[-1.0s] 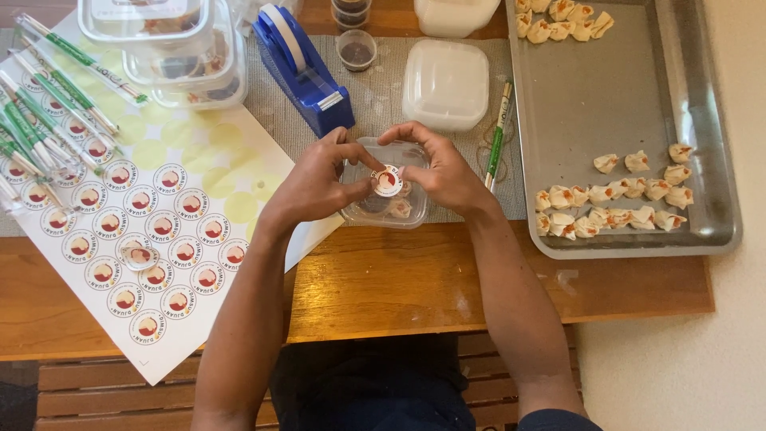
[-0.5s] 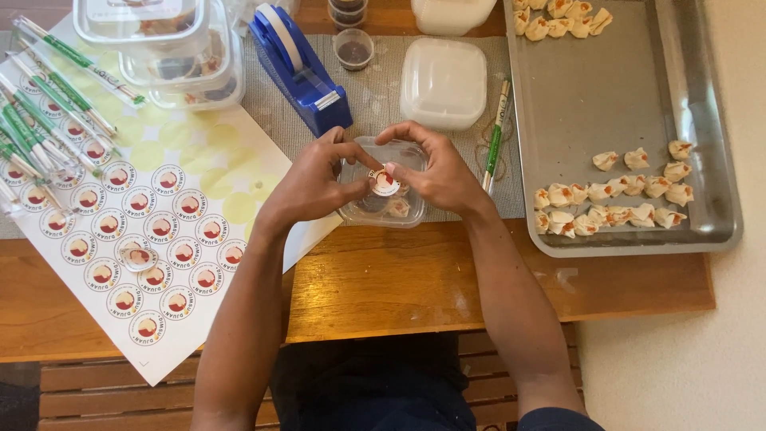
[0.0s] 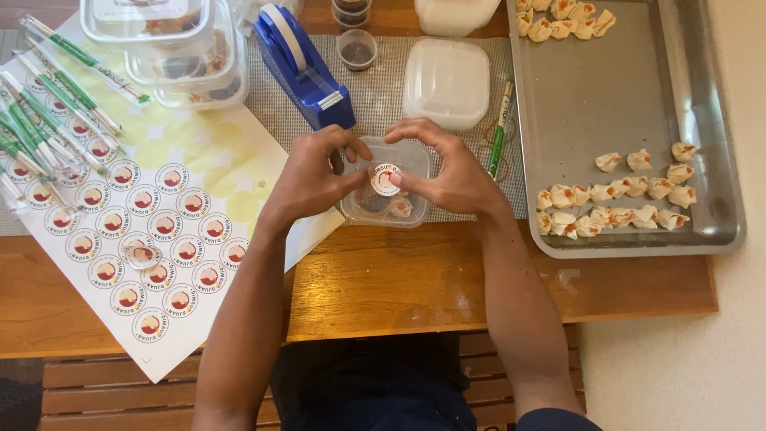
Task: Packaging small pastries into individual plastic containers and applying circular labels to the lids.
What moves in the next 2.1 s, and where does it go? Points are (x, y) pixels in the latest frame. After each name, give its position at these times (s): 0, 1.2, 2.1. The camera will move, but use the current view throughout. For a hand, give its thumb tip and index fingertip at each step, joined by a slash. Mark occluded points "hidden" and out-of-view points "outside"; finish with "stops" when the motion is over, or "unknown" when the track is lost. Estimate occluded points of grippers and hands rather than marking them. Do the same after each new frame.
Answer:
clear plastic pastry container with round label on lid: (387, 182) (274, 144) (235, 146)
left hand: (368, 173)/(369, 155) (267, 148)/(231, 114) (221, 141)/(199, 149)
right hand: (391, 183)/(384, 140) (370, 211)/(378, 126) (363, 196)/(363, 150)

